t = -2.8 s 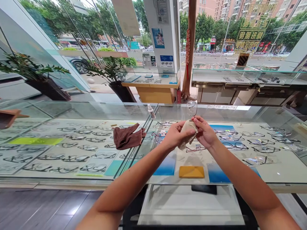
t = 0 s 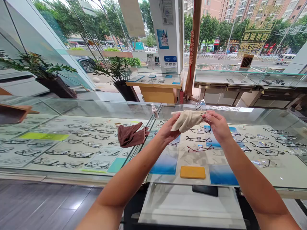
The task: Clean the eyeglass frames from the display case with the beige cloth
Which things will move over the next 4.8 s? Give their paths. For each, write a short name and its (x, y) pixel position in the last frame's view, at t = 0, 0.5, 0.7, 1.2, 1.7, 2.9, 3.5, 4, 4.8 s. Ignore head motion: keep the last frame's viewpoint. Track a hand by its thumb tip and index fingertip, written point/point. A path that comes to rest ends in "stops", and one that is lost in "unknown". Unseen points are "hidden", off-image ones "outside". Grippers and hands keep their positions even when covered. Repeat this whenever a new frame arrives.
beige cleaning cloth: (188, 120) (184, 119) (183, 120) (185, 126) (186, 126) (186, 121) (175, 90) (167, 100) (178, 97)
thin dark-rimmed eyeglasses: (202, 115) (195, 119) (191, 123) (190, 131) (192, 128) (191, 126) (209, 87) (206, 89) (205, 103)
left hand: (182, 112)/(186, 114) (186, 125)/(186, 113) (190, 124)/(186, 114) (186, 117)/(185, 123) (182, 123)/(188, 120) (193, 121)/(189, 118) (168, 59)/(169, 76) (177, 83)/(167, 89) (201, 113)/(197, 84)
right hand: (204, 114)/(203, 116) (195, 122)/(195, 126) (190, 127)/(191, 130) (190, 130)/(193, 133) (194, 125)/(192, 129) (190, 127)/(190, 131) (212, 84)/(211, 91) (209, 88)/(209, 95) (208, 103)/(210, 108)

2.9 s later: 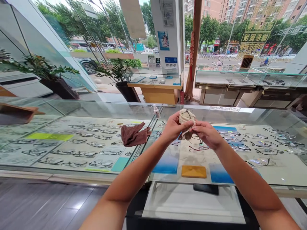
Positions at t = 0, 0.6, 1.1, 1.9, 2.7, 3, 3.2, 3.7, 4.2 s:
beige cleaning cloth: (187, 121) (176, 92) (169, 101) (180, 98) (164, 87) (166, 87) (167, 88) (167, 88) (169, 91)
thin dark-rimmed eyeglasses: (192, 126) (208, 89) (206, 90) (205, 104) (194, 77) (197, 78) stops
left hand: (194, 121)/(190, 118) (170, 63)/(171, 79) (179, 85)/(169, 91) (201, 114)/(197, 86) (186, 89)/(174, 68) unknown
right hand: (191, 127)/(191, 130) (212, 86)/(211, 92) (209, 89)/(209, 96) (208, 104)/(210, 108) (234, 82)/(234, 86) (235, 82)/(235, 84) (235, 82)/(234, 84) (233, 83)/(234, 86) (228, 81)/(230, 88)

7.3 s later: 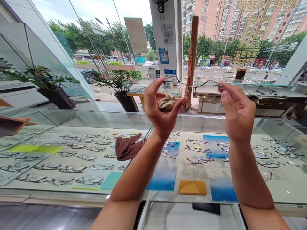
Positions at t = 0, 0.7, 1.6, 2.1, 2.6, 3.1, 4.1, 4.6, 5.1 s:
beige cleaning cloth: (166, 104) (174, 106) (173, 105) (177, 112) (179, 109) (191, 118) (178, 118) (181, 123) (184, 128)
thin dark-rimmed eyeglasses: (192, 89) (196, 92) (198, 93) (195, 93) (204, 107) (210, 99) (208, 109) (199, 120) (194, 109)
left hand: (185, 99)/(163, 79) (193, 105)/(173, 83) (192, 101)/(177, 83) (184, 99)/(176, 81) (197, 109)/(190, 89) (193, 107)/(187, 101) (182, 104)/(182, 107) (190, 112)/(184, 118) (196, 108)/(195, 115)
right hand: (223, 93)/(216, 83) (223, 86)/(216, 91) (223, 86)/(217, 94) (219, 91)/(213, 96) (203, 107)/(204, 111) (205, 95)/(205, 101) (206, 104)/(206, 109) (197, 118)/(203, 119) (192, 110)/(195, 113)

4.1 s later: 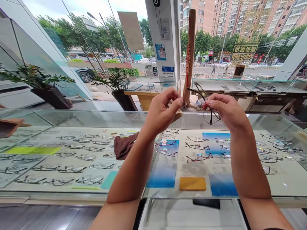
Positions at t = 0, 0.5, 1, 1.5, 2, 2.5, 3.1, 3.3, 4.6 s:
beige cleaning cloth: (176, 116) (180, 121) (183, 125) hidden hidden hidden hidden hidden (180, 148)
thin dark-rimmed eyeglasses: (205, 105) (197, 117) (191, 105) (202, 119) (201, 133) (199, 133) (199, 133) (199, 133) hidden
round wire eyeglasses with tag: (166, 153) (166, 153) (166, 153) (166, 153) (166, 153) (166, 153) (166, 153) (172, 154) (189, 133)
left hand: (180, 101)/(180, 104) (188, 109)/(182, 116) (195, 105)/(194, 112) (194, 119)/(193, 121) (193, 130)/(194, 130) (192, 130)/(192, 129) (162, 146)/(163, 145) (160, 148)/(163, 148) (189, 133)/(185, 135)
right hand: (204, 101)/(205, 106) (196, 115)/(202, 116) (190, 107)/(194, 110) (209, 107)/(215, 112) (228, 105)/(238, 113) (235, 105)/(252, 115) (223, 108)/(228, 118) (222, 118)/(228, 123) (200, 138)/(200, 138)

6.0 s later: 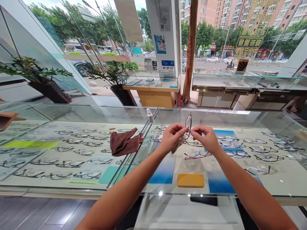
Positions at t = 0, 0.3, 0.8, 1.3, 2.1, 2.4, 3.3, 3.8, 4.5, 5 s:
beige cleaning cloth: (178, 144) (178, 144) (177, 143) (178, 144) (178, 141) (178, 144) (167, 137) (162, 137) (161, 134) (161, 134)
round wire eyeglasses with tag: (189, 128) (189, 129) (188, 129) (188, 129) (187, 126) (191, 128) (200, 121) (201, 120) (205, 120) (209, 118)
small white spray bottle: (150, 116) (150, 116) (150, 116) (150, 116) (150, 116) (150, 116) (150, 116) (150, 116) (149, 115) (155, 106)
left hand: (188, 129)/(185, 130) (188, 129)/(186, 131) (187, 128)/(185, 130) (188, 129)/(186, 131) (185, 125)/(183, 128) (188, 129)/(185, 131) (170, 118)/(170, 119) (163, 116)/(163, 119) (156, 116)/(153, 113) (162, 109)/(160, 104)
right hand: (191, 132)/(191, 135) (191, 131)/(191, 132) (196, 127)/(196, 128) (191, 129)/(200, 119) (192, 134)/(190, 125) (184, 135)/(183, 128) (193, 127)/(192, 121) (195, 125)/(194, 120) (200, 121)/(198, 119) (203, 118)/(199, 118)

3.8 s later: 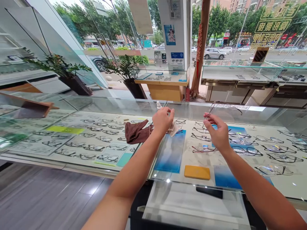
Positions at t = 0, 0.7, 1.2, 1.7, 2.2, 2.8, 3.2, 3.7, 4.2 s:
round wire eyeglasses with tag: (211, 114) (215, 113) (218, 112) (211, 116) (202, 120) (207, 118) (208, 116) stops
small white spray bottle: (159, 107) (159, 108) (165, 98) (196, 115) (190, 121) (192, 125) (174, 109) (148, 111) hidden
left hand: (172, 109)/(171, 113) (165, 109)/(163, 106) (171, 102)/(170, 97) (195, 117)/(196, 111) (191, 114)/(190, 123) (198, 122)/(193, 127) (176, 108)/(176, 110) (153, 112)/(152, 110) (155, 107)/(153, 103)
right hand: (204, 119)/(203, 114) (209, 116)/(207, 113) (213, 112)/(209, 112) (207, 116)/(203, 118) (200, 123)/(195, 127) (206, 118)/(200, 120) (207, 116)/(201, 118) stops

